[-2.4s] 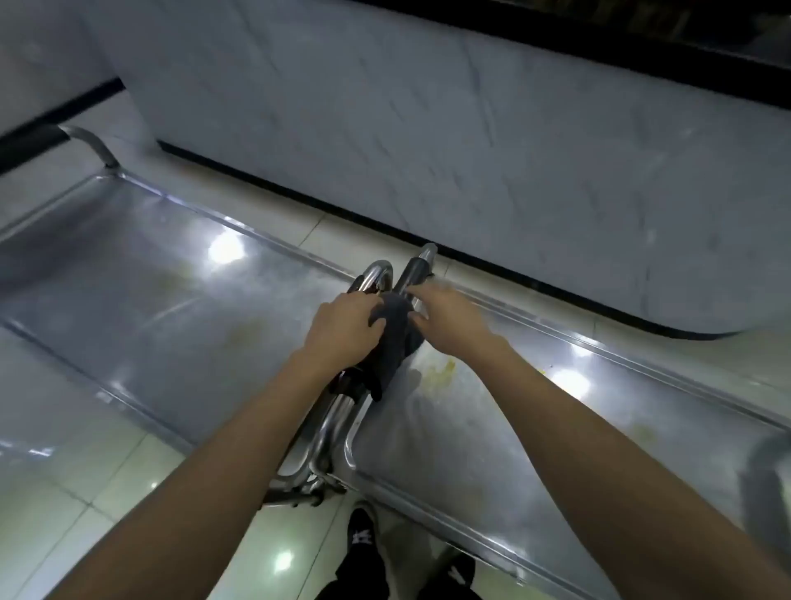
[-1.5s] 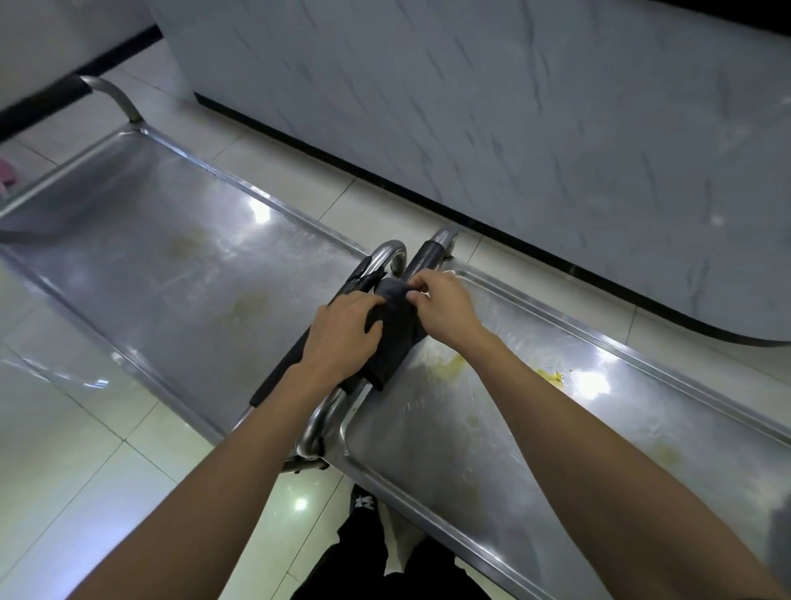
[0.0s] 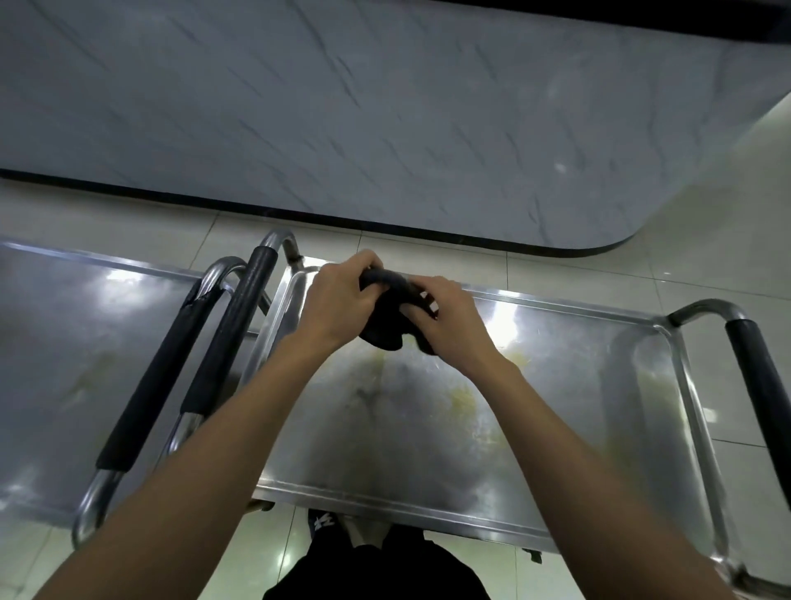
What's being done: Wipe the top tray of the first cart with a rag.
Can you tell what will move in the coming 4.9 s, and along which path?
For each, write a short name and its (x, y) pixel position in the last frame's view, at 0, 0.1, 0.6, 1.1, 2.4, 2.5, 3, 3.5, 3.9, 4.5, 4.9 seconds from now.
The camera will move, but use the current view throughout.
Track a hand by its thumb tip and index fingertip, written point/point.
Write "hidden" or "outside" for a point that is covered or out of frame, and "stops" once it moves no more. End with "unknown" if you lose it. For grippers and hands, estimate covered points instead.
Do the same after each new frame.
dark gray rag: (392, 309) (383, 307) (391, 308) (392, 310) (320, 290) (322, 291) (317, 292) (416, 311) (483, 331) (464, 336) (384, 330)
left hand: (380, 280)/(380, 276) (372, 277)/(373, 274) (383, 288)/(388, 282) (380, 305)/(383, 277) (298, 324)/(298, 308) (298, 323)/(294, 309) (290, 330)/(288, 318) (377, 316)/(373, 307) (424, 333)/(410, 328) (402, 335)/(406, 324) (324, 349)/(320, 332)
right hand: (406, 302)/(401, 285) (402, 305)/(401, 295) (411, 279)/(402, 283) (400, 332)/(406, 290) (323, 298)/(323, 281) (315, 300)/(315, 276) (310, 301)/(310, 281) (409, 319)/(409, 297) (477, 337)/(476, 315) (454, 345)/(450, 322) (372, 340)/(368, 318)

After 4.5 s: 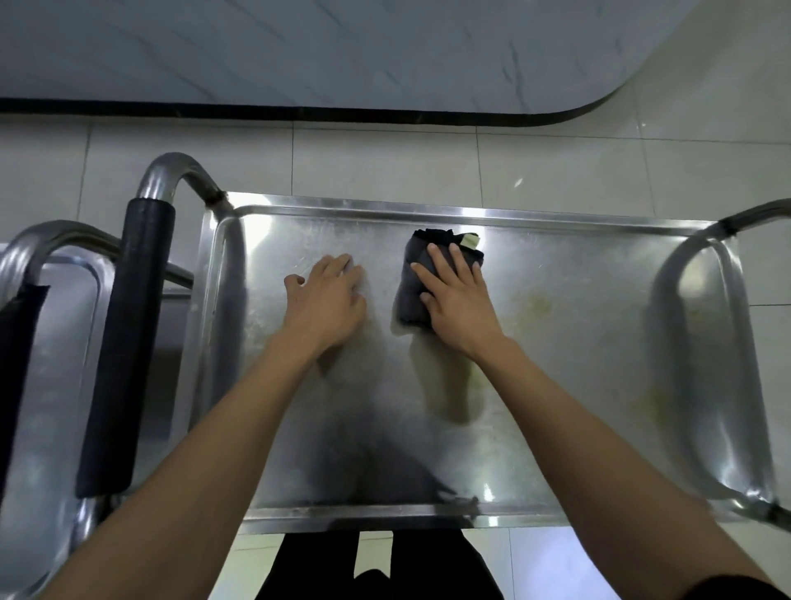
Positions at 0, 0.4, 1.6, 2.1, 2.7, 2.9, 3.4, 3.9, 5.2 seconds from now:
dark gray rag: (438, 278) (328, 288) (476, 316) (448, 328) (282, 340) (249, 340) (253, 361) (421, 367) (301, 404)
left hand: (354, 292)/(357, 273) (246, 332)/(236, 308) (411, 358)/(400, 344) (393, 369)/(385, 346) (244, 419)/(235, 410) (233, 430)/(215, 410) (235, 450)/(224, 436) (376, 422)/(365, 402) (247, 497)/(241, 489)
right hand: (426, 293)/(417, 261) (313, 306)/(303, 274) (468, 330)/(459, 300) (435, 345)/(426, 314) (271, 362)/(257, 331) (237, 362)/(224, 332) (242, 383)/(228, 351) (411, 387)/(399, 353) (290, 428)/(275, 394)

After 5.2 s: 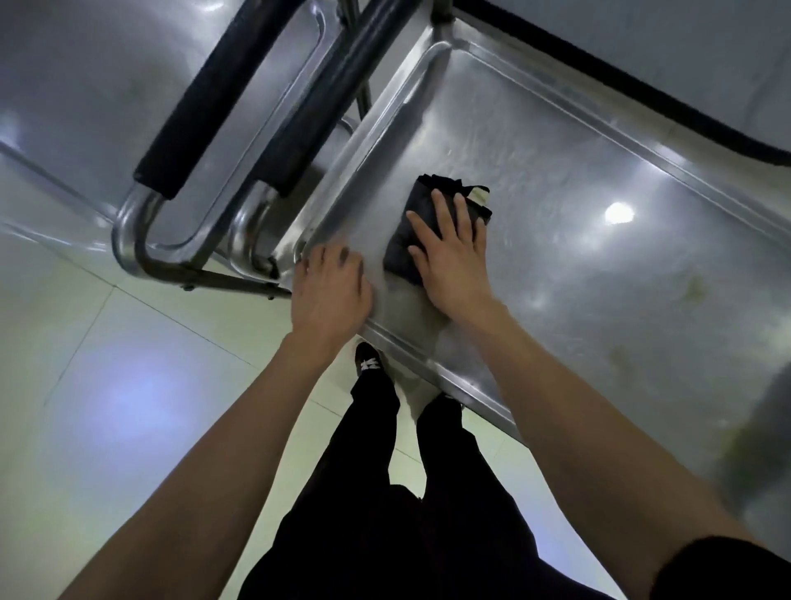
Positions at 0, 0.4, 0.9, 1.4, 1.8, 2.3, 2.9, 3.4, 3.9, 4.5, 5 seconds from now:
dark gray rag: (435, 231) (357, 182) (439, 262) (579, 368) (554, 359) (409, 296) (323, 222) (414, 310) (545, 381) (614, 333) (692, 234)
left hand: (359, 275)/(351, 270) (333, 282)/(336, 271) (369, 296)/(356, 282) (502, 366)/(493, 346) (457, 361)/(457, 334) (324, 319)/(321, 310) (300, 323)/(307, 319) (335, 328)/(336, 326) (488, 365)/(480, 353) (565, 322)/(559, 310) (618, 243)/(614, 229)
right hand: (416, 245)/(416, 212) (339, 198)/(337, 164) (422, 280)/(423, 242) (560, 379)/(568, 343) (534, 372)/(541, 336) (391, 310)/(392, 273) (307, 241)/(304, 200) (399, 329)/(392, 296) (527, 392)/(532, 355) (596, 340)/(613, 301) (681, 248)/(692, 210)

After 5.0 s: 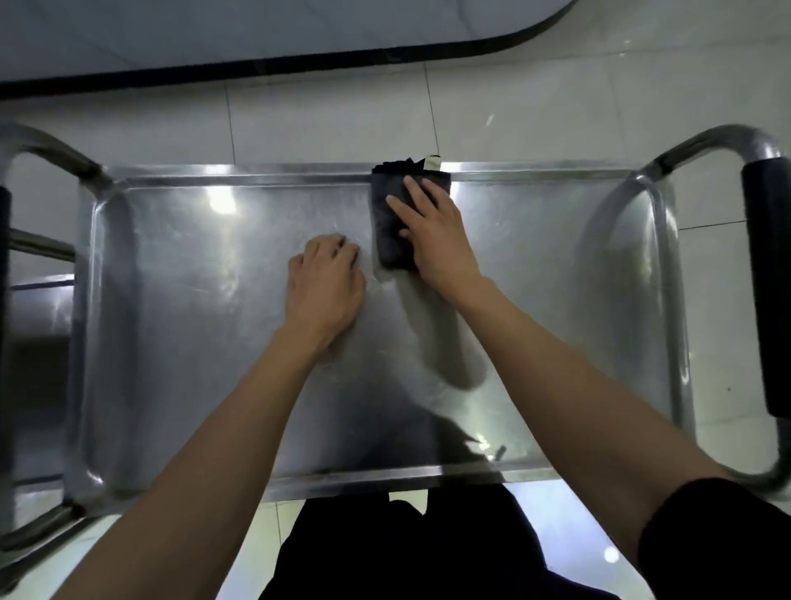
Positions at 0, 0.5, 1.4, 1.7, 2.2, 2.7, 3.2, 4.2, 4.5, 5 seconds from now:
dark gray rag: (410, 215) (427, 212) (660, 221) (610, 229) (451, 260) (514, 279) (675, 288) (465, 333) (461, 338) (628, 363)
left hand: (354, 267)/(351, 253) (376, 244)/(371, 229) (505, 233)/(497, 219) (490, 232)/(484, 229) (393, 296)/(393, 280) (434, 296)/(425, 281) (541, 319)/(528, 310) (410, 350)/(411, 335) (414, 357)/(411, 342) (552, 375)/(548, 349)
right hand: (410, 231)/(396, 197) (408, 221)/(412, 184) (645, 220)/(653, 191) (591, 230)/(597, 199) (432, 274)/(435, 236) (499, 290)/(501, 252) (660, 290)/(666, 258) (444, 346)/(451, 305) (447, 350)/(450, 310) (609, 367)/(617, 331)

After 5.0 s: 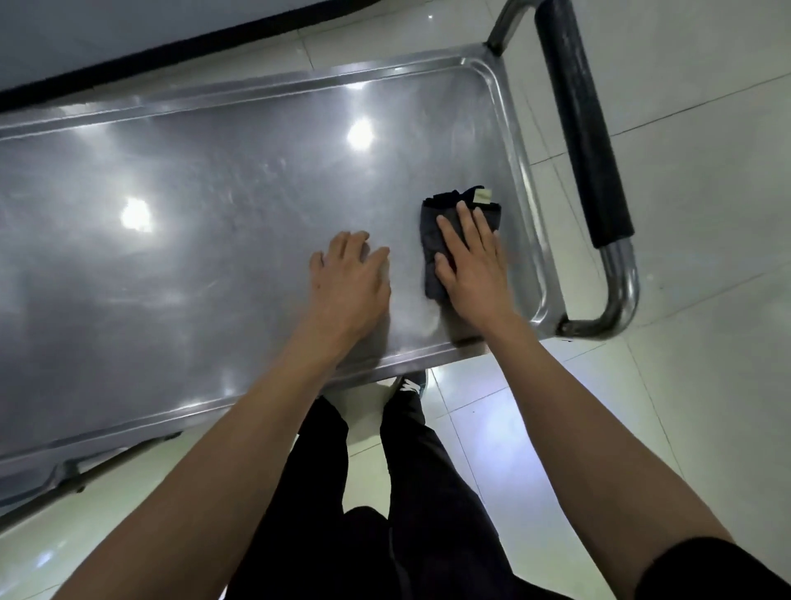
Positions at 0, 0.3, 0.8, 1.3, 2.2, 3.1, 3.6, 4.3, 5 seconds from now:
dark gray rag: (461, 246) (506, 238) (422, 289) (273, 319) (530, 310) (504, 300) (494, 226) (455, 74) (495, 277)
left hand: (381, 272)/(379, 251) (373, 278)/(379, 261) (310, 292)/(314, 273) (225, 358)/(235, 330) (435, 343)/(431, 316) (417, 253)/(418, 231) (421, 187)/(415, 175) (420, 224)/(410, 158) (422, 226)/(412, 171)
right hand: (443, 254)/(446, 218) (489, 245)/(493, 210) (401, 297)/(402, 259) (261, 337)/(258, 296) (517, 314)/(530, 281) (479, 310)/(505, 276) (472, 231)/(494, 202) (433, 73)/(452, 46) (476, 279)/(498, 251)

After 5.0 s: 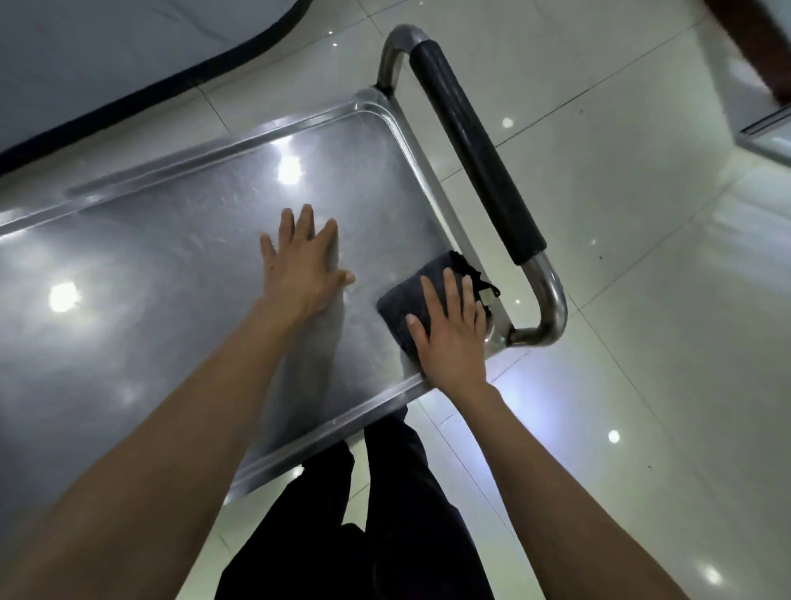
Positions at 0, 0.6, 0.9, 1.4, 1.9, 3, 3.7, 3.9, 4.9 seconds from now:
dark gray rag: (434, 307) (414, 332) (375, 254) (299, 120) (333, 205) (349, 344) (239, 161) (227, 150) (312, 422)
left hand: (352, 273)/(330, 222) (317, 256)/(291, 232) (299, 255)/(285, 224) (299, 259)/(271, 222) (293, 282)/(270, 244) (259, 297)/(223, 264) (242, 301)/(221, 260) (236, 300)/(214, 260) (212, 347)/(197, 313)
right hand: (415, 315)/(430, 281) (393, 341)/(411, 307) (355, 264)/(368, 230) (275, 123)/(284, 92) (311, 217)/(321, 182) (325, 353)/(338, 315) (213, 169)/(224, 134) (200, 161)/(207, 120) (289, 439)/(302, 398)

